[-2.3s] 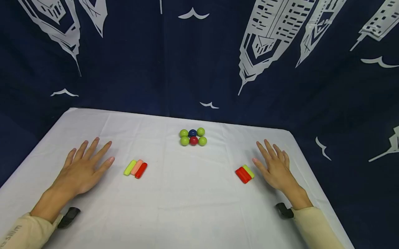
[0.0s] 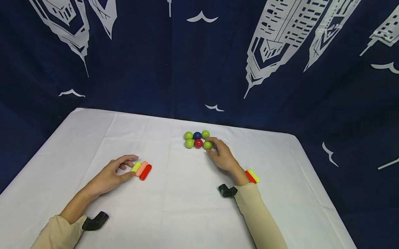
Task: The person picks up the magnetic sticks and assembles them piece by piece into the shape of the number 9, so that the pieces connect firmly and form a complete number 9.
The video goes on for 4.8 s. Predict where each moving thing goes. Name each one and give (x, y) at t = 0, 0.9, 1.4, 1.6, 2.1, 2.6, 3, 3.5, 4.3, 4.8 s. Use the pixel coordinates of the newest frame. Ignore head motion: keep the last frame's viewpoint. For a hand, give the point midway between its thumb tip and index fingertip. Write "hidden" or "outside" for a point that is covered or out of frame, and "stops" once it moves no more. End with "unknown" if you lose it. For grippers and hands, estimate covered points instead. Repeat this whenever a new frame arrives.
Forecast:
green magnetic ball: (208, 145) (214, 163) (211, 166) stops
yellow magnetic stick: (135, 168) (135, 168) (134, 166) (132, 166) (132, 160) (164, 160) (188, 163) (199, 168) stops
left hand: (141, 166) (141, 167) (138, 165) (136, 164) (136, 161) (167, 162) (192, 164) (202, 167) stops
right hand: (211, 146) (212, 163) (212, 168) stops

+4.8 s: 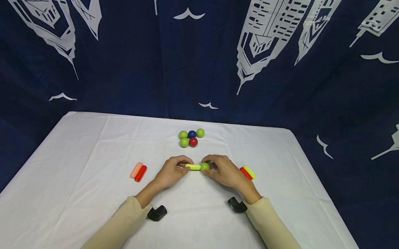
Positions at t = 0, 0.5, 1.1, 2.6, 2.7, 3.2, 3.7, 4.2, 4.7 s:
green magnetic ball: (184, 142) (184, 142) (184, 142) (182, 160) stops
left hand: (196, 166) (191, 157) (189, 142) (189, 158) stops

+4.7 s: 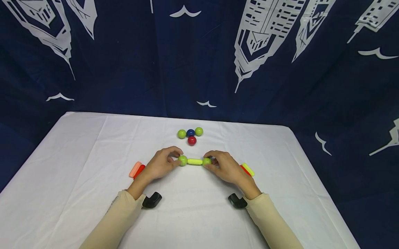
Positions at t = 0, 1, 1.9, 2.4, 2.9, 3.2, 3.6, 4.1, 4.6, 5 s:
pink magnetic stick: (135, 169) hidden (135, 168) (134, 165) (136, 163) (136, 160) (136, 153) (156, 157) (174, 170) (177, 170)
left hand: (187, 158) (158, 154) (141, 168) (141, 167) (143, 163) (144, 160) (143, 152) (163, 157) (180, 162) (183, 161)

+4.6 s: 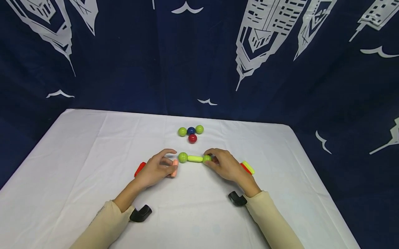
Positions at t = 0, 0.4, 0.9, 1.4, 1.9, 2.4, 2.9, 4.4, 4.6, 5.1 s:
yellow magnetic stick: (195, 159) (195, 158) (192, 157) (187, 155) stops
red magnetic ball: (193, 138) (193, 138) (193, 138) (193, 138) (193, 138) (192, 139) (194, 140) (196, 159) (193, 164) (186, 174)
right hand: (209, 159) (209, 159) (208, 158) (207, 154) (202, 140) (199, 138) (197, 141) (197, 160) (194, 165) (187, 176)

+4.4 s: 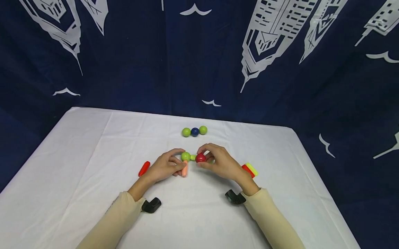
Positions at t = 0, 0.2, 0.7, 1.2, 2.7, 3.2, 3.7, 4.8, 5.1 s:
red magnetic ball: (201, 159) (197, 164) (190, 174) (187, 180) (186, 176) stops
yellow magnetic stick: (252, 169) (252, 169) (252, 169) (252, 169) (252, 169) (252, 169) (252, 169) (255, 160) (244, 159)
left hand: (190, 158) (190, 158) (189, 158) (189, 158) (192, 160) (193, 169) stops
right hand: (201, 160) (199, 165) (191, 176) (188, 181) (209, 169) (244, 162) (254, 164) (258, 162) (246, 160)

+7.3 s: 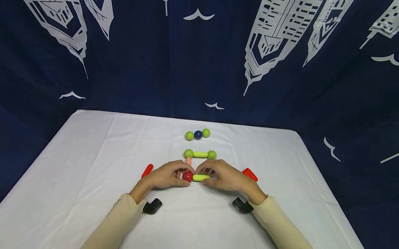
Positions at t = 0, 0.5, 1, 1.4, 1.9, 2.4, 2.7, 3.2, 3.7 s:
green magnetic ball: (190, 136) (190, 136) (190, 136) (188, 136) (186, 141) (188, 139) (195, 141) (212, 157) (218, 174)
right hand: (204, 177) (204, 148) (194, 136) (191, 136) (188, 142) (189, 140) (196, 142) (213, 158) (220, 175)

